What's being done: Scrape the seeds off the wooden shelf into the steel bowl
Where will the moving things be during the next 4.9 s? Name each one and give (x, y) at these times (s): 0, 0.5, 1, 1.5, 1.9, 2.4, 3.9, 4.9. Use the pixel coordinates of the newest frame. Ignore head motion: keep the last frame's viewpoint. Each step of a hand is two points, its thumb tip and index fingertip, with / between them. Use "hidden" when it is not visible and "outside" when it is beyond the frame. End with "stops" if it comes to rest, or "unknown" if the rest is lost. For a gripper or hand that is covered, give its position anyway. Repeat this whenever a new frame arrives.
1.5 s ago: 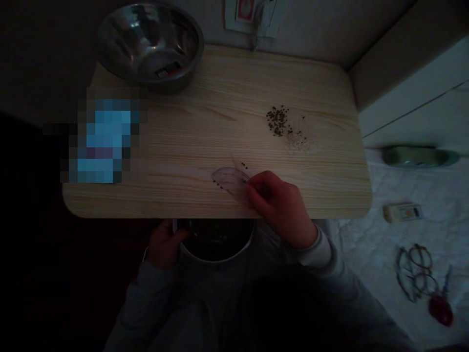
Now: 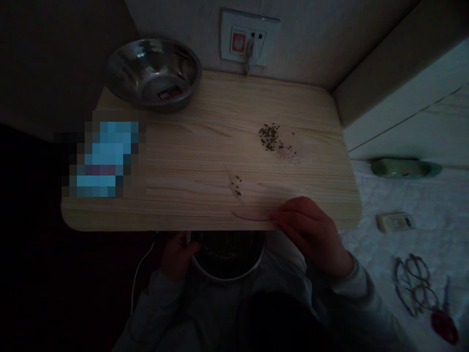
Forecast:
clear plastic protractor: (255, 216) (235, 191) (263, 182) (267, 195) (285, 207) (261, 208) (260, 204) (256, 218)
small cluster of dark seeds: (237, 185) (237, 179) (237, 179) (236, 197) (236, 199) (234, 199) (237, 199) (236, 193)
right hand: (279, 223)/(270, 220) (252, 205)/(243, 201) (278, 192)/(270, 187) (288, 208)/(282, 202) (303, 215)/(300, 212) (281, 216)/(276, 213) (280, 210)/(276, 209) (278, 222)/(274, 222)

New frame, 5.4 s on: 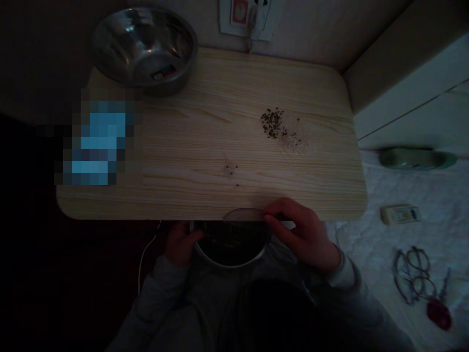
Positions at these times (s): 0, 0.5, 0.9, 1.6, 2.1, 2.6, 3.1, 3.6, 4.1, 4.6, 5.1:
clear plastic protractor: (246, 216) (258, 185) (256, 198) (250, 210) (231, 204) (262, 178) (289, 156) (256, 164) (257, 179) (254, 187) (254, 190)
small cluster of dark seeds: (234, 173) (234, 174) (232, 171) (232, 171) (232, 171) (232, 171) (232, 171) (232, 171) (230, 183) stops
right hand: (268, 220)/(264, 219) (278, 191)/(274, 189) (276, 200)/(272, 199) (272, 210)/(269, 210) (250, 211)/(246, 209) (277, 186)/(278, 185) (305, 163)/(303, 163) (276, 170)/(271, 168) (280, 184)/(275, 183) (277, 193)/(273, 192) (276, 195)/(272, 195)

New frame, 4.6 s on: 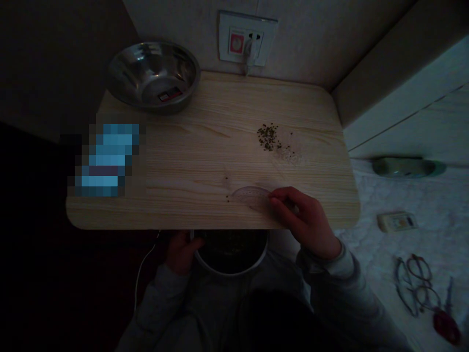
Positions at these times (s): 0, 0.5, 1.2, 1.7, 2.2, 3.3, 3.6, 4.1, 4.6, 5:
clear plastic protractor: (252, 197) (252, 200) (258, 196) (245, 178) (247, 190) (242, 200) (247, 207) (239, 200) (223, 221) (237, 185)
steel bowl with seeds: (229, 248) (229, 248) (229, 247) (228, 247) (226, 245) (226, 245) (226, 245) (226, 244) stops
small cluster of dark seeds: (228, 198) (228, 196) (229, 196) (229, 196) (228, 196) (222, 203) (222, 204) (221, 203) (217, 188) (218, 189)
right hand: (273, 203)/(269, 202) (272, 204)/(269, 205) (276, 201)/(274, 200) (263, 182)/(259, 181) (269, 194)/(264, 193) (263, 204)/(258, 203) (267, 210)/(264, 208) (259, 205)/(256, 203) (243, 219)/(238, 218) (256, 190)/(253, 188)

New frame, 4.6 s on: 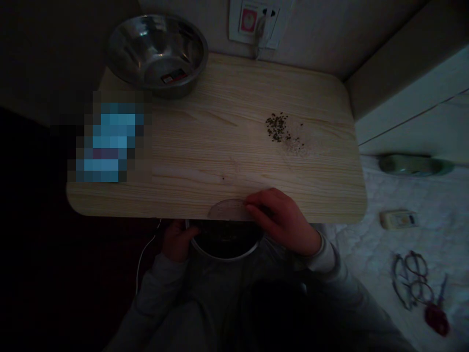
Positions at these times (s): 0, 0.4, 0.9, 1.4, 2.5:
clear plastic protractor: (229, 211) (244, 175) (236, 185) (233, 198) (211, 181)
small cluster of dark seeds: (224, 178) (223, 179) (215, 201) (214, 202) hidden
right hand: (250, 210)/(244, 209) (265, 181)/(261, 179) (257, 190)/(252, 188) (254, 202)/(249, 200) (226, 191)/(227, 189)

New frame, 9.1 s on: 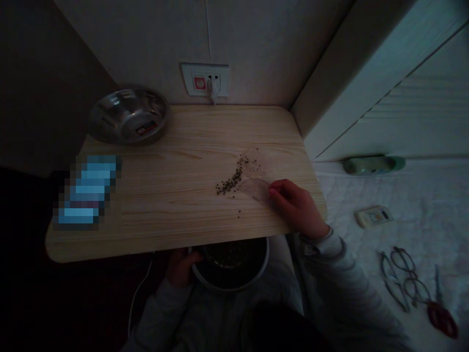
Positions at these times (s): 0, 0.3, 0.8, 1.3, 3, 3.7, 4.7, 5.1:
clear plastic protractor: (256, 189) (255, 192) (251, 194) (247, 195) (244, 203) (223, 234) (237, 176) (222, 180)
steel bowl with seeds: (229, 260) (229, 261) (229, 261) (229, 260) hidden (226, 259) (224, 258) (219, 259)
right hand: (272, 193)/(270, 193) (270, 194)/(269, 195) (268, 195)/(266, 196) (264, 196)/(261, 196) (260, 207)/(258, 206) (242, 233)/(237, 233) (252, 180)/(250, 178) (236, 180)/(235, 180)

